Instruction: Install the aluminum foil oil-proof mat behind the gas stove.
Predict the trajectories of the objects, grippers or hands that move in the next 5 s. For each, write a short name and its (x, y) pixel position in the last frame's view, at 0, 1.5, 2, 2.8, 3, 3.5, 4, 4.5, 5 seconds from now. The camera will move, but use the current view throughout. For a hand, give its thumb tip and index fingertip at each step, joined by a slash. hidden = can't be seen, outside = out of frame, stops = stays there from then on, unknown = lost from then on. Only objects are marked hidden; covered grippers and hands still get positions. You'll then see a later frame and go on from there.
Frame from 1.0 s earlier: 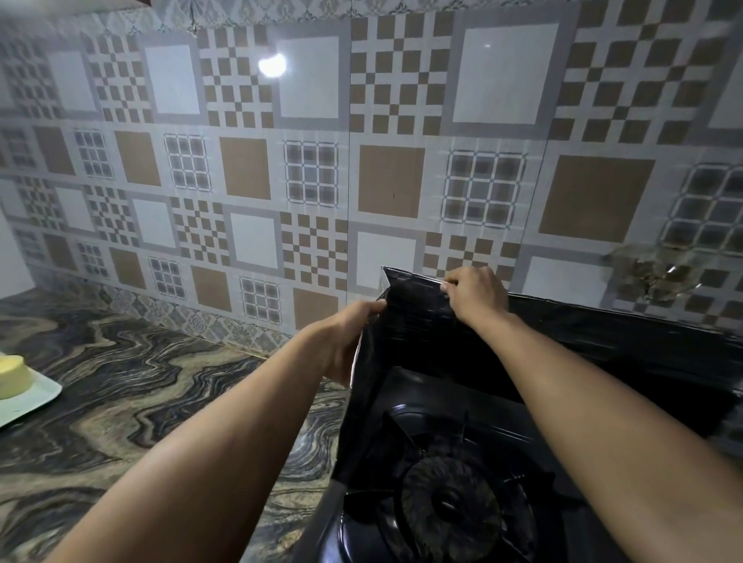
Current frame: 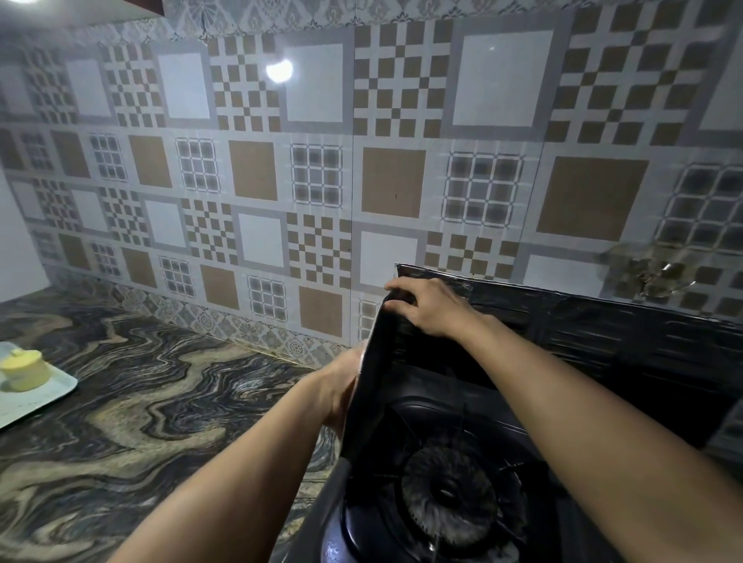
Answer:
black foil splash guard: (511, 319) (473, 343) (502, 314) (497, 314) (495, 317) (499, 314) (514, 313) (489, 335) (489, 335)
left hand: (389, 352)/(396, 384) (342, 337)/(343, 352) (360, 354)/(369, 357) (354, 357)/(367, 361) (355, 363)/(365, 366) (367, 351)/(370, 359) (301, 312)/(316, 339) (231, 352)/(259, 391) outside
right hand: (386, 304)/(386, 284) (457, 307)/(464, 280) (397, 299)/(388, 286) (403, 284)/(383, 279) (402, 285)/(388, 282) (408, 300)/(380, 266) (399, 312)/(388, 269) (345, 368)/(343, 311) (274, 546)/(281, 520)

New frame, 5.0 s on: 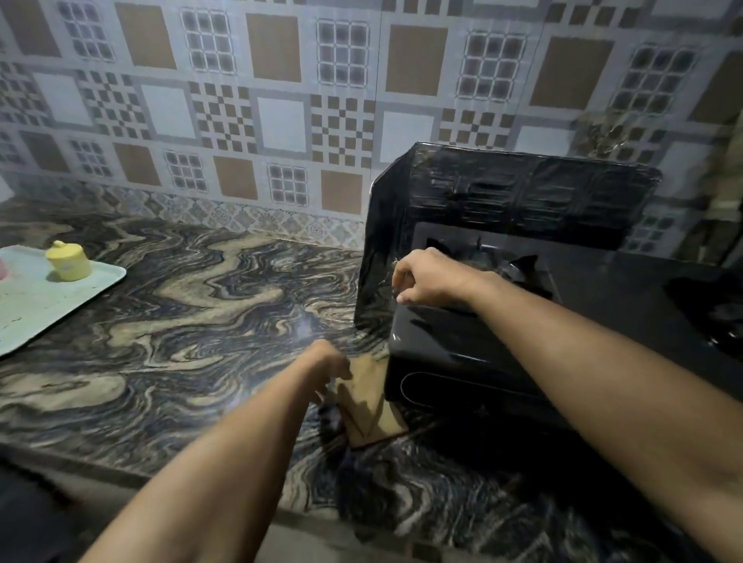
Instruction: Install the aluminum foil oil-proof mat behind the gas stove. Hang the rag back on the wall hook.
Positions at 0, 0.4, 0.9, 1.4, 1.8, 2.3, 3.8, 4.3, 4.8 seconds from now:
tan rag: (368, 398) (369, 400) (358, 370) (328, 342) (327, 333) (349, 303) (646, 230) (666, 205) (603, 197)
left hand: (349, 377)/(339, 378) (355, 400)/(339, 396) (346, 311)/(336, 293) (334, 270)/(342, 259) (335, 258)/(342, 248) (346, 244)/(329, 245) (613, 178)/(633, 178) (635, 159)/(653, 150) (582, 158)/(594, 154)
right hand: (396, 301)/(395, 290) (394, 323)/(394, 312) (366, 309)/(360, 294) (354, 284)/(343, 270) (353, 275)/(346, 270) (381, 239)/(382, 240) (720, 167)/(711, 176) (711, 162)/(715, 149) (650, 161)/(621, 151)

